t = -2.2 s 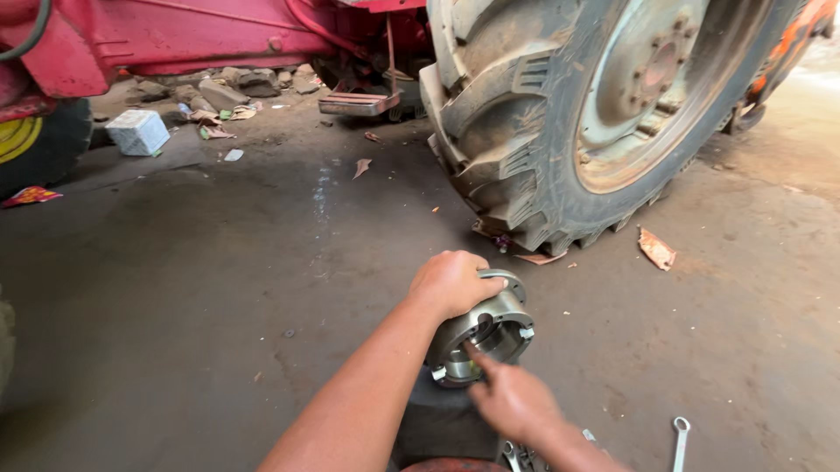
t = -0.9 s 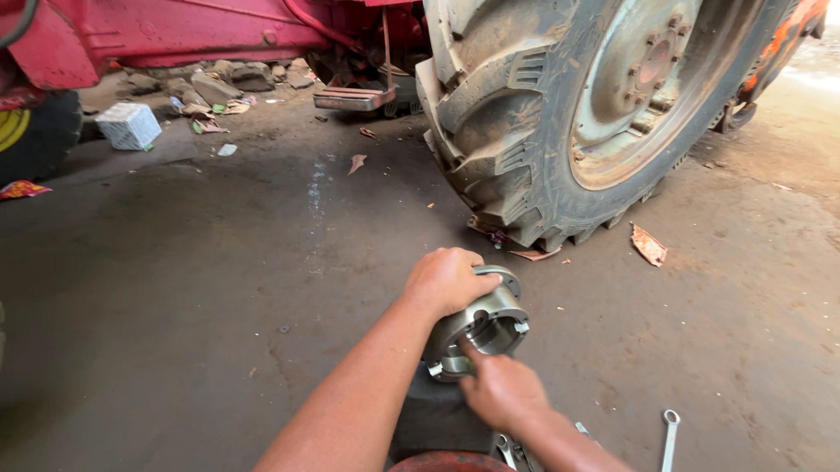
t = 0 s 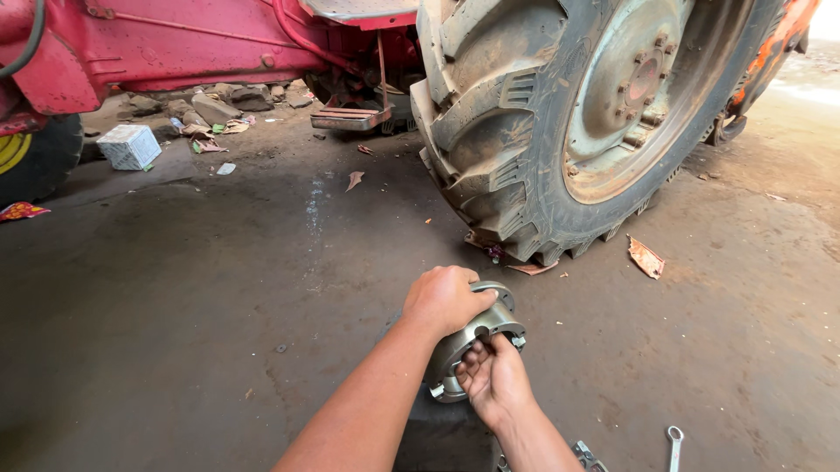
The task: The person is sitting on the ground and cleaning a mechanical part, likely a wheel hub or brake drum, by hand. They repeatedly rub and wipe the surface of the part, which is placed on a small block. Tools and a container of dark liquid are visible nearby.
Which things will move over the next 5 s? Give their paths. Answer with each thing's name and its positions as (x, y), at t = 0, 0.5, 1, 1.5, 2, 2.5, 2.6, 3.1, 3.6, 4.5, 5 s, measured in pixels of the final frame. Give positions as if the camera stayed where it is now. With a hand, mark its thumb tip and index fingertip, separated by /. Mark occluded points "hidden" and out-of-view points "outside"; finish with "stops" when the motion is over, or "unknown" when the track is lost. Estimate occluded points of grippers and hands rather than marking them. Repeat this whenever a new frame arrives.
round steel hub housing: (472, 341) (476, 337) (472, 343) (471, 351) (464, 356) (467, 351) stops
left hand: (493, 298)/(477, 291) (491, 290)/(475, 285) (496, 294)/(474, 285) (498, 294)/(474, 301) (507, 307)/(485, 308) (498, 294)/(477, 301) (493, 292)/(472, 301) (494, 298)/(471, 305) (492, 295)/(470, 304) (489, 290)/(467, 303) (478, 278)/(464, 297)
right hand: (489, 330)/(479, 338) (482, 380)/(469, 349) (515, 360)/(515, 352) (500, 366)/(512, 314) (487, 376)/(506, 308) (504, 333)/(497, 316) (499, 337)/(494, 320) (474, 358)/(502, 321) (477, 362)/(506, 316) (476, 355)/(504, 318) (470, 349)/(498, 314)

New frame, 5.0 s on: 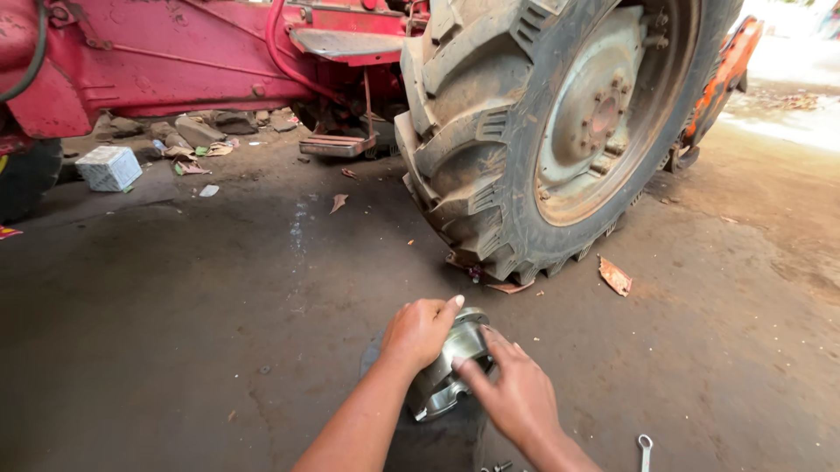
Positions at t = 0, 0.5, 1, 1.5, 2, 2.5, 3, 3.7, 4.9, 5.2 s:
left hand: (459, 298)/(446, 316) (458, 296)/(446, 312) (458, 295)/(445, 310) (458, 294)/(445, 308) (457, 292)/(445, 305) (463, 290)/(450, 302) (462, 287)/(449, 303) (461, 283)/(448, 296) (459, 284)/(446, 302) (457, 288)/(442, 303)
right hand: (453, 367)/(479, 332) (455, 372)/(475, 329) (459, 379)/(481, 336) (454, 383)/(475, 335) (458, 379)/(480, 325) (449, 369)/(472, 320) (451, 362)/(480, 313) (453, 362)/(487, 317) (460, 361)/(481, 325) (452, 371)/(477, 324)

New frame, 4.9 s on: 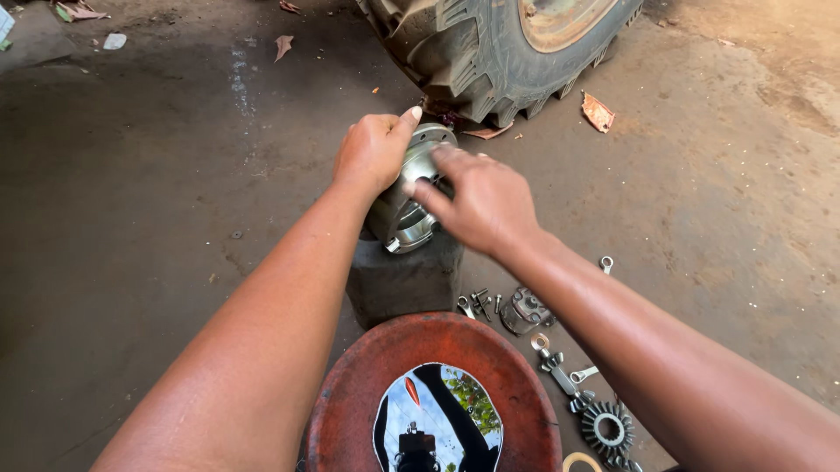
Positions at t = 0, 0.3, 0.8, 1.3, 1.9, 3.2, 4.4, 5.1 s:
left hand: (417, 110)/(406, 138) (415, 115)/(403, 139) (413, 112)/(404, 132) (402, 110)/(396, 136) (402, 111)/(397, 134) (403, 115)/(399, 143) (411, 121)/(404, 145) (419, 155)/(410, 166)
right hand: (418, 185)/(442, 152) (410, 196)/(437, 150) (421, 203)/(445, 156) (424, 201)/(443, 151) (422, 196)/(442, 148) (407, 188)/(435, 153) (413, 195)/(445, 163) (448, 192)/(448, 163)

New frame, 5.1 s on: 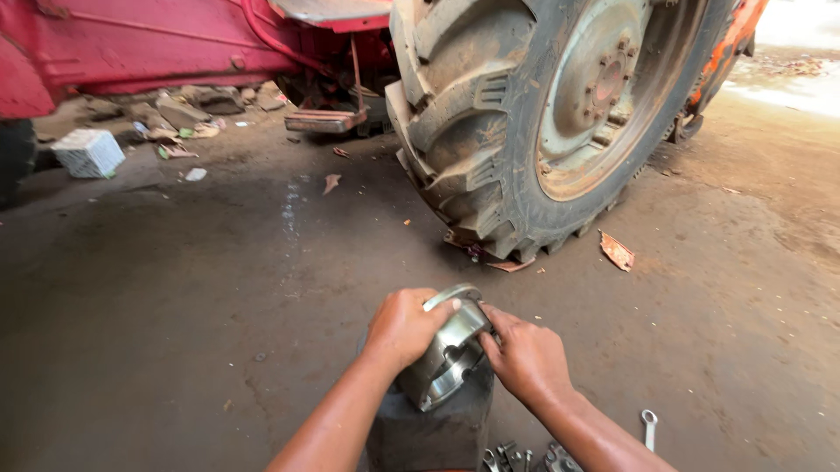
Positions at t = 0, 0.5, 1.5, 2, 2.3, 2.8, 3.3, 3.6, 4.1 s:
left hand: (453, 306)/(443, 312) (461, 285)/(454, 280) (462, 292)/(451, 310) (463, 277)/(459, 292) (458, 275)/(454, 289) (487, 293)/(474, 306) (487, 300)/(471, 303) (474, 292)/(459, 300) (466, 291)/(453, 296)
right hand: (480, 339)/(480, 308) (472, 347)/(476, 308) (438, 352)/(469, 301) (453, 334)/(466, 290) (451, 341)/(461, 292) (471, 354)/(491, 316) (465, 370)/(485, 314) (445, 365)/(477, 307) (435, 369)/(460, 307)

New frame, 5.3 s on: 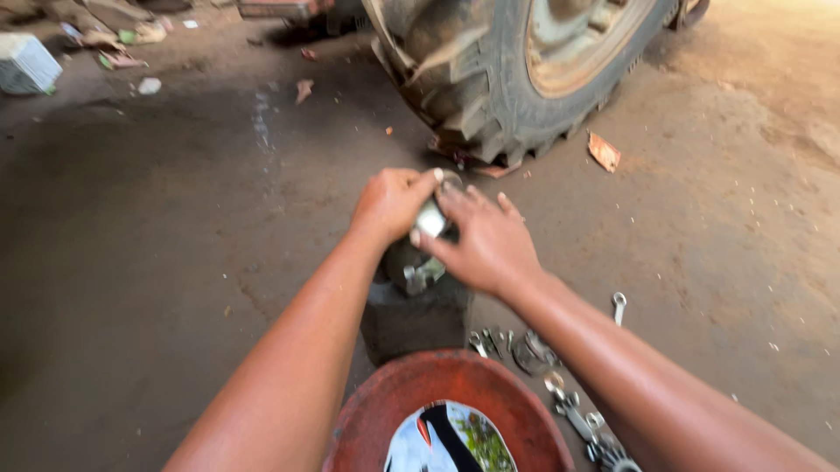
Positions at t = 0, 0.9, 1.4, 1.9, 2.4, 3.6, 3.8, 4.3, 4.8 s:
right hand: (410, 245)/(438, 189) (408, 239)/(440, 195) (419, 238)/(456, 195) (402, 248)/(438, 183) (410, 248)/(444, 183) (405, 248)/(440, 183) (409, 252)/(448, 174) (411, 238)/(449, 193) (409, 241)/(450, 193)

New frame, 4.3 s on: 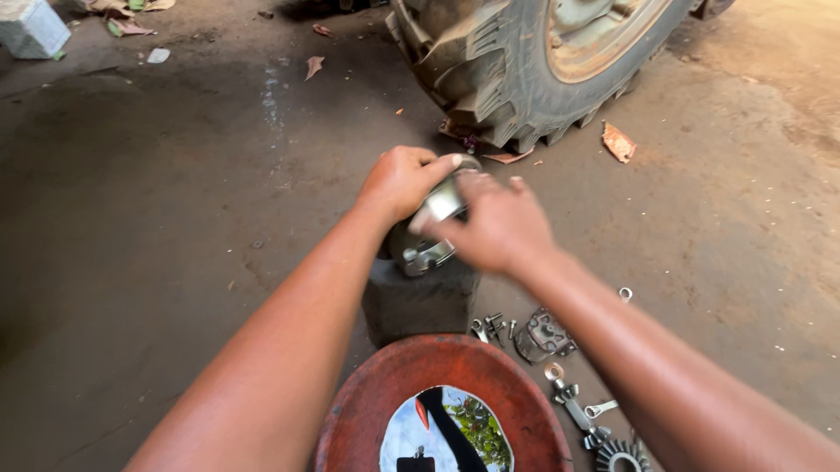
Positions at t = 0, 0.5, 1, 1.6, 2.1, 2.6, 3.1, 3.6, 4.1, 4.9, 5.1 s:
right hand: (424, 220)/(464, 176) (422, 222)/(464, 176) (428, 226)/(463, 182) (427, 221)/(463, 178) (424, 220)/(460, 166) (416, 224)/(457, 156) (431, 226)/(466, 177) (436, 219)/(476, 182) (437, 220)/(468, 180) (422, 206)/(460, 162) (423, 214)/(461, 168)

